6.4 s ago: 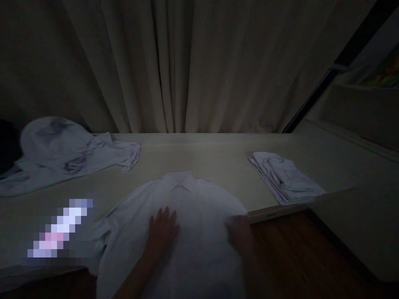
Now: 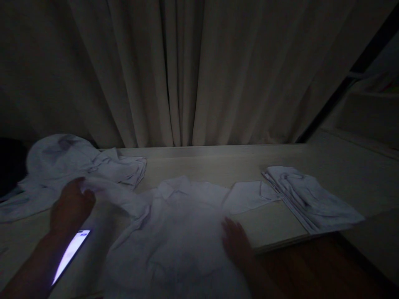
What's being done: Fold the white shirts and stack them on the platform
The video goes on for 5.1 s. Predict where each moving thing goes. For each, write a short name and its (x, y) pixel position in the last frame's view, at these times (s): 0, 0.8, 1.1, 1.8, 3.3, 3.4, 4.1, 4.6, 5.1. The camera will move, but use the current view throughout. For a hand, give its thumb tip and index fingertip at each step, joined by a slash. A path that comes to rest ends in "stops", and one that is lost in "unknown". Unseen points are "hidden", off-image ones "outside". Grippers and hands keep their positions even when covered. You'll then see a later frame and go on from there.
white long-sleeved collared shirt: (178, 241) (176, 253) (176, 253) (175, 260) (174, 269) (175, 270) (173, 267) (189, 263) (174, 255)
left hand: (91, 189)/(84, 181) (144, 244)/(140, 229) (145, 241)/(141, 228) (144, 242)/(140, 229) (134, 243)/(139, 234) (133, 245)/(139, 234) (135, 248)/(139, 239) (185, 230)/(182, 227) unknown
right hand: (226, 237)/(222, 224) (213, 227)/(209, 217) (206, 217)/(204, 213) (210, 217)/(208, 217) (205, 218)/(207, 216) (205, 218)/(207, 217) (207, 217)/(205, 214) (210, 218)/(210, 216) (191, 214)/(189, 210)

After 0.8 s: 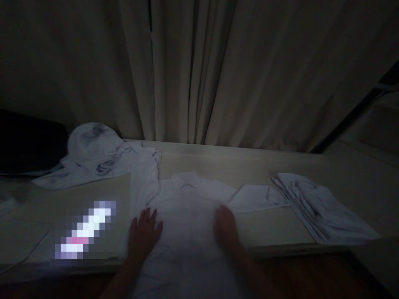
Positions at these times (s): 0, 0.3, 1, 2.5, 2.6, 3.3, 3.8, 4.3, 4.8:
white long-sleeved collared shirt: (186, 237) (185, 237) (184, 243) (183, 251) (183, 252) (182, 249) (197, 247) (185, 238) (191, 231)
left hand: (159, 224)/(156, 212) (160, 223)/(156, 211) (159, 223)/(156, 211) (151, 222)/(154, 216) (150, 224)/(154, 216) (151, 226)/(154, 220) (196, 218)/(192, 215) unknown
right hand: (221, 220)/(218, 210) (214, 211)/(213, 207) (218, 211)/(216, 211) (214, 211)/(215, 210) (214, 211)/(215, 210) (215, 210)/(213, 208) (218, 211)/(218, 210) (201, 204)/(200, 202) (203, 201)/(201, 203)

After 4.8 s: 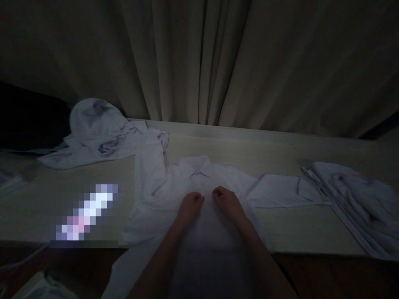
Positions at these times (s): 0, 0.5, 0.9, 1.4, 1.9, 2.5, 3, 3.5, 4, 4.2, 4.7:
right hand: (216, 193)/(213, 194) (212, 199)/(211, 202) (211, 198)/(210, 202) (211, 199)/(209, 202) (210, 199)/(209, 201) (210, 201)/(210, 204) stops

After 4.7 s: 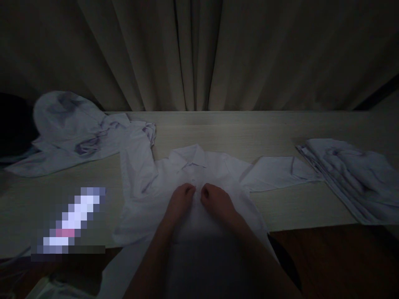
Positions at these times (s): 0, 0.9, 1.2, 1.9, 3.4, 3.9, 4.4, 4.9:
left hand: (194, 188)/(196, 192) (191, 188)/(194, 184) (192, 186)/(191, 180) (213, 195)/(210, 197) (102, 216)/(100, 205) (118, 204)/(110, 193) (111, 201)/(111, 193) (213, 197)/(213, 193)
right hand: (204, 194)/(204, 196) (219, 189)/(215, 187) (219, 187)/(218, 188) (218, 191)/(217, 193) (219, 191)/(218, 194) (217, 193)/(218, 195) (217, 192)/(218, 195) (219, 189)/(219, 194)

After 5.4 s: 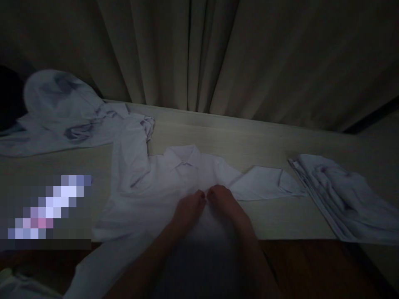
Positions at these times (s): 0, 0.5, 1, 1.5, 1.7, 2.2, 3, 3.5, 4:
left hand: (204, 198)/(202, 199) (204, 196)/(202, 201) (203, 196)/(202, 201) (192, 192)/(188, 190) (184, 190)/(177, 191) (186, 189)/(182, 191) (186, 187)/(188, 193) (188, 187)/(188, 195) (186, 190)/(183, 190)
right hand: (210, 195)/(209, 197) (209, 195)/(208, 198) (209, 191)/(207, 192) (209, 195)/(207, 194) (209, 196)/(207, 196) (206, 187)/(203, 187) (195, 190)/(192, 191) stops

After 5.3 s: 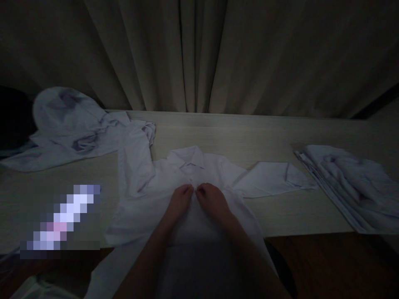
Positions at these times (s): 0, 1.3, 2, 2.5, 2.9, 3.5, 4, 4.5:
left hand: (192, 188)/(194, 194) (192, 193)/(192, 195) (188, 190)/(188, 194) (190, 189)/(190, 193) (189, 185)/(187, 185) (209, 195)/(208, 188) (206, 197)/(205, 193) (209, 194)/(210, 194)
right hand: (199, 190)/(198, 193) (202, 189)/(200, 192) (205, 187)/(204, 190) (218, 193)/(216, 189) (219, 189)/(218, 190) (215, 187)/(213, 189) (217, 195)/(216, 192) (218, 191)/(217, 189)

